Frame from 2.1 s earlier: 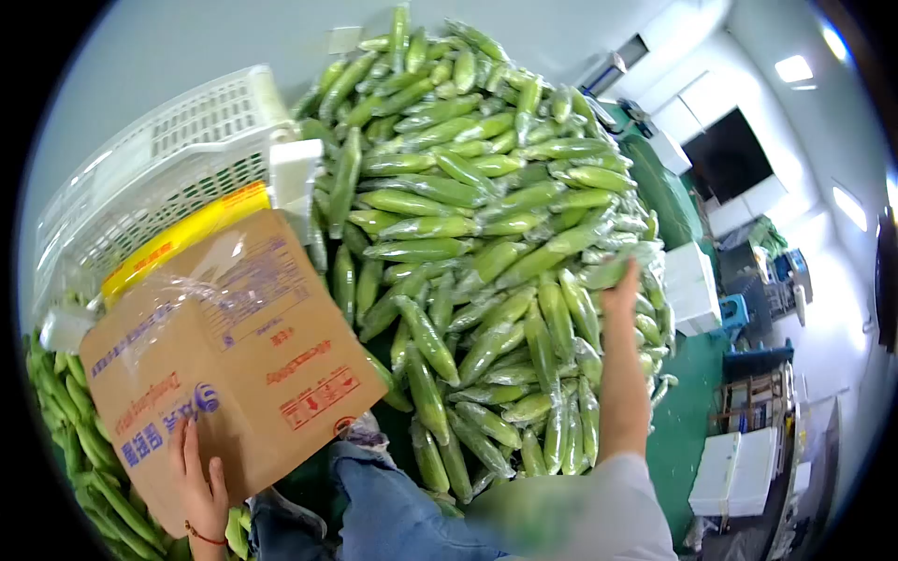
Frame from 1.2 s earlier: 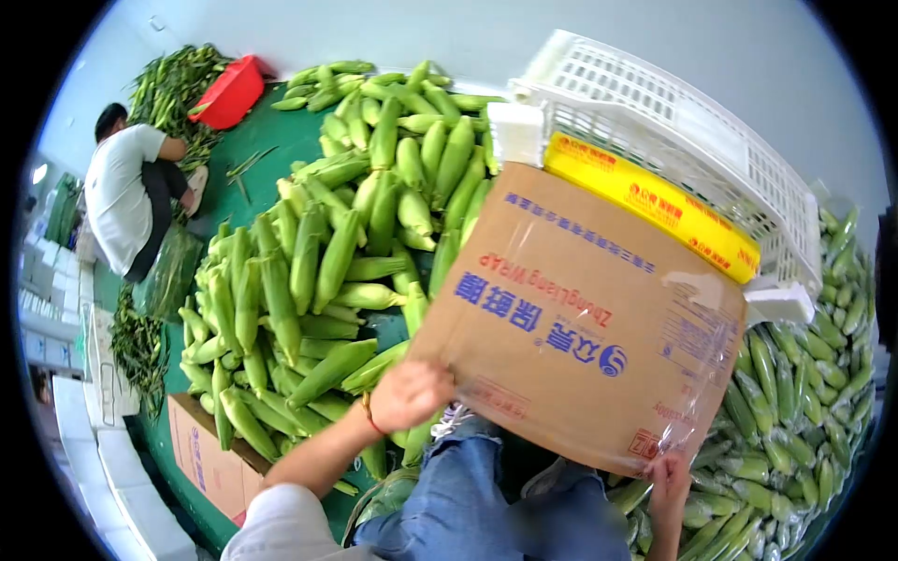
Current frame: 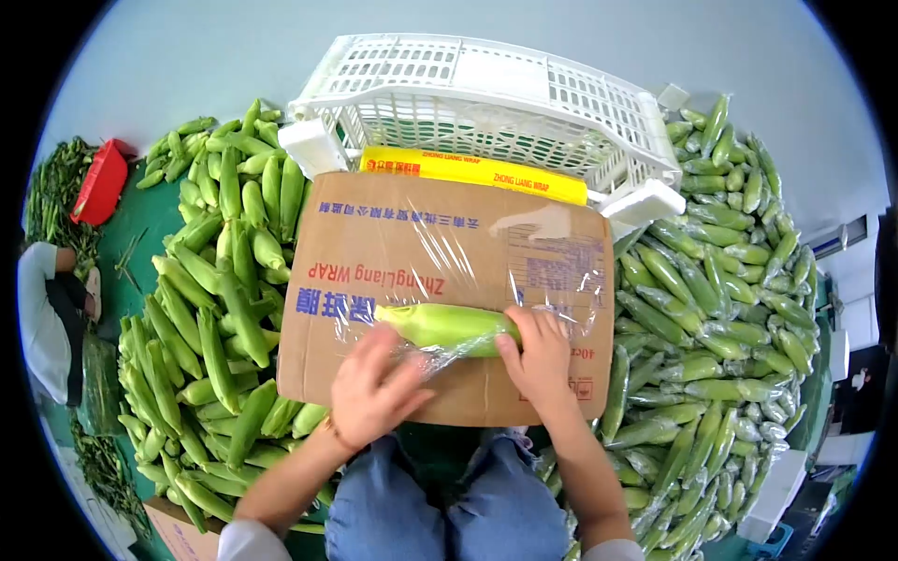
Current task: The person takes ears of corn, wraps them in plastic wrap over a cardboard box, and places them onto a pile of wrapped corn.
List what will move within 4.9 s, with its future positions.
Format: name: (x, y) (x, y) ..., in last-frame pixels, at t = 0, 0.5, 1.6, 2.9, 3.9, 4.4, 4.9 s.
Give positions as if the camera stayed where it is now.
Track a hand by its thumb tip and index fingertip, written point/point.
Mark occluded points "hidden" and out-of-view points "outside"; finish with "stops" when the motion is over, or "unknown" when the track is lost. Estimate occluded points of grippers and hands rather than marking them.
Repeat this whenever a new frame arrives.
ear of corn: (449, 327) (457, 332) (518, 395) (709, 433) hidden hidden hidden
ear of corn: (217, 360) (217, 360) (217, 360) (217, 360) (217, 360) (204, 339) (476, 347)
left hand: (414, 377)/(417, 352) (464, 320)/(450, 307) (491, 320)/(502, 277) (527, 428)/(564, 382) (333, 420)/(334, 412) (233, 365)/(208, 344) (448, 386)/(468, 350)
right hand: (499, 334)/(510, 315) (494, 315)/(505, 317) (522, 402)/(500, 394) (716, 436)/(706, 422) (564, 405)/(565, 409) (550, 413)/(550, 415) (528, 359)/(531, 340)

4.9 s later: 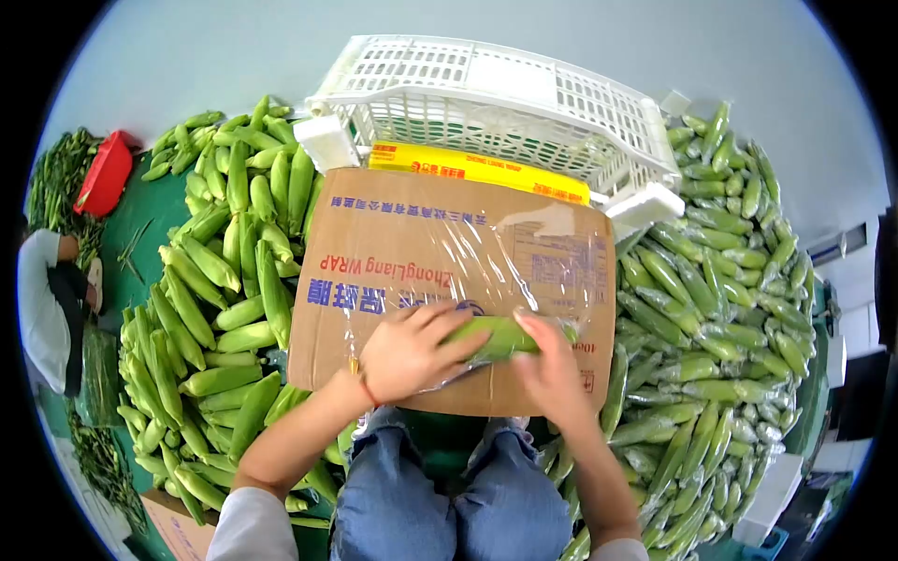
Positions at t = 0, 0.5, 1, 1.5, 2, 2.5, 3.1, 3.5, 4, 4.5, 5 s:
ear of corn: (484, 337) (455, 318) (453, 304) (455, 447) (474, 349) (565, 383) (740, 455) hidden hidden hidden hidden
ear of corn: (254, 414) (254, 414) (254, 414) (254, 414) (254, 414) (254, 414) (254, 414) (254, 414) (254, 414) (227, 379) (492, 342)
left hand: (456, 374)/(477, 339) (434, 278)/(430, 277) (449, 256)/(442, 199) (458, 249)/(470, 199) (448, 251)/(445, 223) (455, 354)/(470, 359) (477, 393)/(510, 350) (382, 255)/(377, 214) (320, 380)/(321, 380) (243, 417)/(216, 392) (451, 364)/(477, 324)
right hand: (533, 350)/(536, 332) (495, 303)/(502, 297) (465, 360)/(468, 311) (491, 456)/(485, 407) (516, 345)/(436, 358) (701, 322)/(693, 289) (743, 452)/(737, 451) (553, 291)/(560, 262) (554, 392)/(554, 396) (540, 412)/(541, 413) (536, 383)/(543, 355)

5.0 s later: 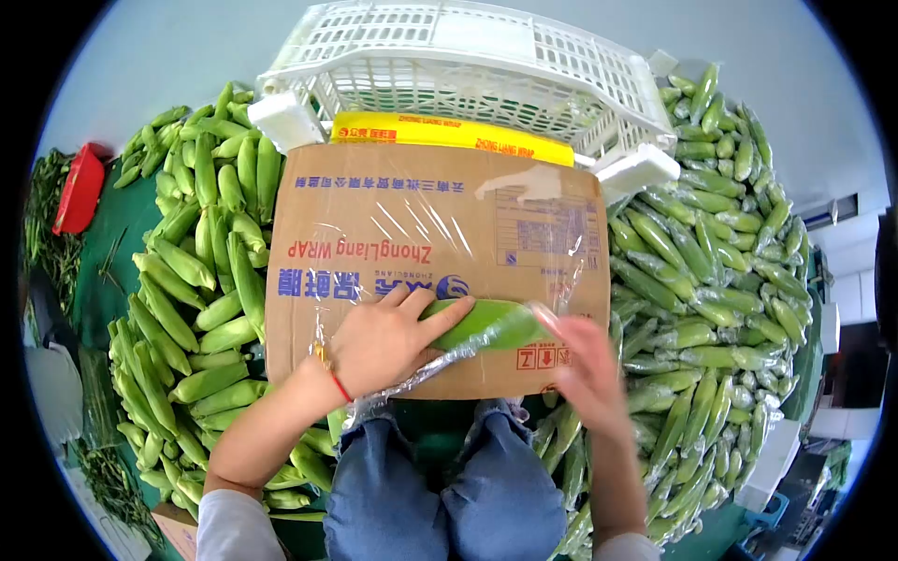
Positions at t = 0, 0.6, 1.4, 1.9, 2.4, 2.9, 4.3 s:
ear of corn: (477, 325) (436, 295) (411, 299) (478, 347) (490, 344) (521, 373) hidden
left hand: (434, 351)/(460, 305) (406, 249)/(401, 247) (425, 226)/(429, 170) (457, 274)/(450, 208) (392, 295)/(404, 305) (525, 378)/(525, 341) (359, 218)/(357, 185)
right hand: (529, 369)/(535, 337) (465, 287)/(484, 267) (450, 331)/(456, 282) (513, 342)/(432, 362) (565, 352)/(585, 302) (583, 303)/(572, 278) (541, 247)/(547, 221)

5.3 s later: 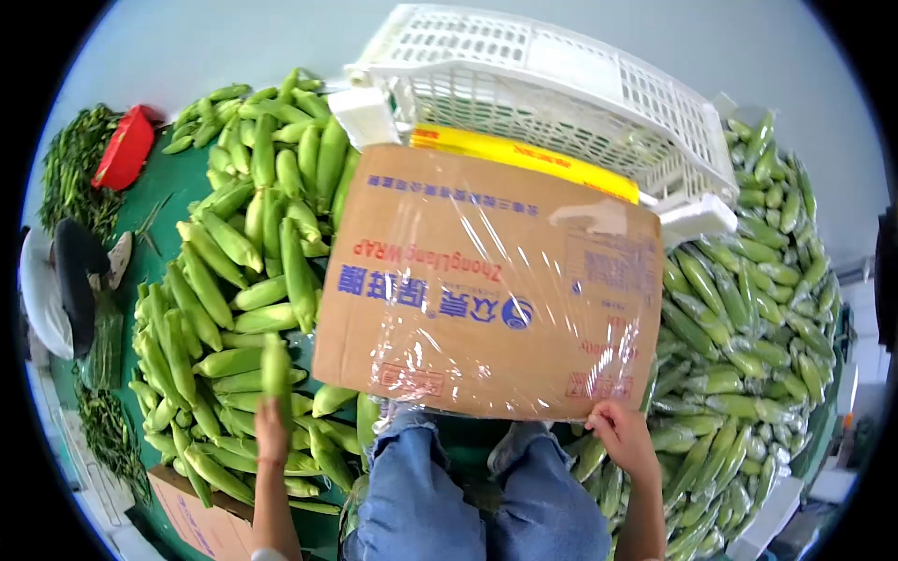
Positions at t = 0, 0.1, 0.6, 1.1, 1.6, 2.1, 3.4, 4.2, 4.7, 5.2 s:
ear of corn: (276, 381) (263, 371) (540, 342) (521, 319) (489, 273) (514, 434) (682, 393) hidden hidden hidden
left hand: (277, 397)/(272, 387) (275, 405)/(261, 377) (509, 376)/(531, 335) (503, 287)/(495, 271) (501, 227)/(509, 175) (526, 244)/(537, 201) (597, 424)/(618, 370) (446, 218)/(452, 191) (350, 403)/(353, 402) (306, 411)/(293, 396)
right hand: (593, 419)/(595, 418) (591, 418)/(593, 416) (565, 364)/(582, 333) (548, 311)/(563, 302) (513, 307)/(524, 260) (543, 456)/(538, 407) (666, 410)/(650, 390) (606, 270)/(615, 252) (600, 414)/(602, 417) (594, 415)/(596, 415)

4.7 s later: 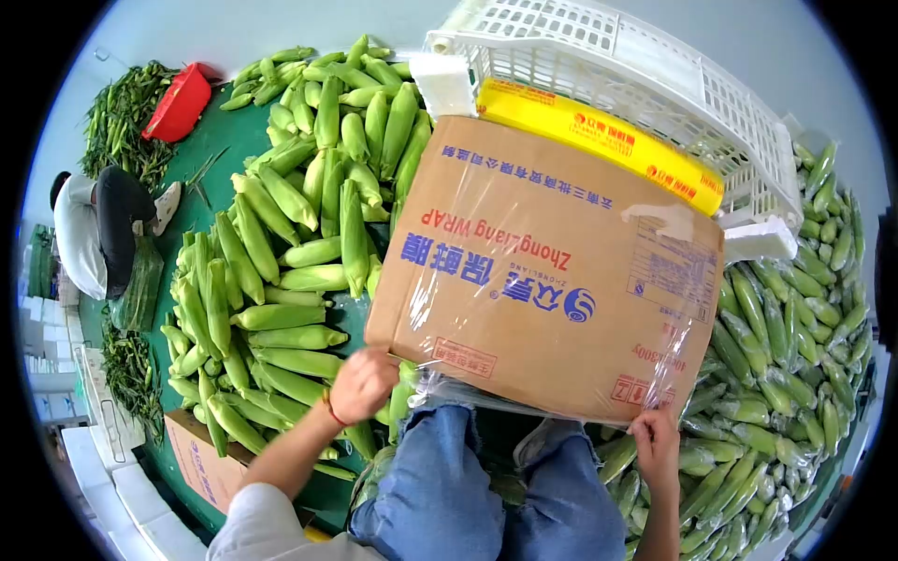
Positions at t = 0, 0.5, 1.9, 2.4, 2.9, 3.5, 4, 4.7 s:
ear of corn: hidden (341, 356) (568, 364) (581, 320) (573, 257) (625, 411) (589, 343) (765, 507)
left hand: (394, 374)/(398, 373) (343, 376)/(332, 358) (553, 372)/(554, 321) (575, 312)/(559, 290) (566, 224)/(586, 169) (620, 343)/(644, 302) (527, 247)/(538, 239) (701, 509)/(714, 437)
right hand: (640, 422)/(641, 425) (635, 421)/(636, 422) (592, 342)/(604, 355) (577, 351)/(599, 296) (585, 295)/(599, 240) (620, 400)/(583, 395) (611, 400)/(633, 353) unknown

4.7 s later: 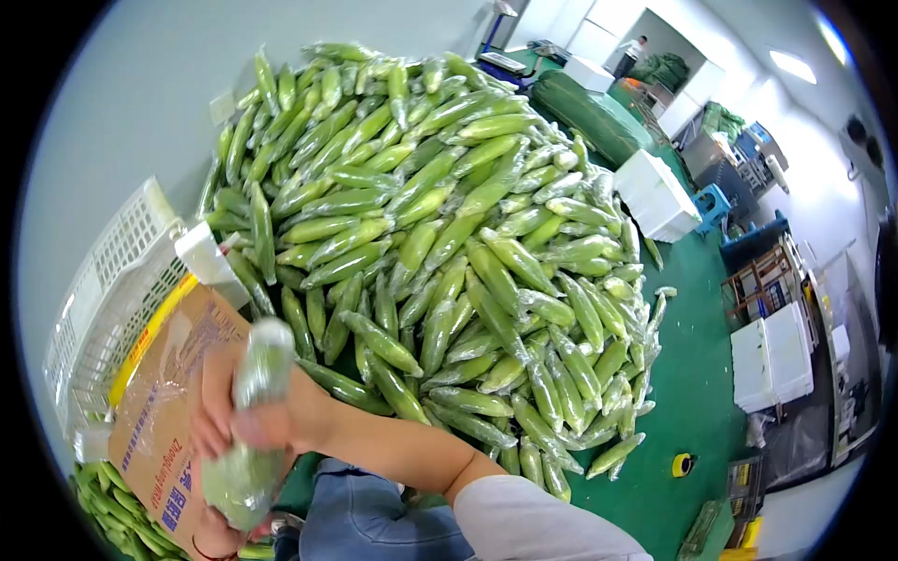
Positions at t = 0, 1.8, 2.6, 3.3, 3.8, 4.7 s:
left hand: (199, 504)/(216, 440) (220, 544)/(198, 526) (137, 472)/(135, 471) (253, 549)/(253, 544) (217, 518)/(191, 492) (223, 501)/(201, 472)
right hand: (244, 439)/(228, 421) (356, 387)/(349, 378) (193, 355)/(196, 356) (286, 448)/(288, 446) (291, 458)/(292, 450) (191, 453)/(204, 440)

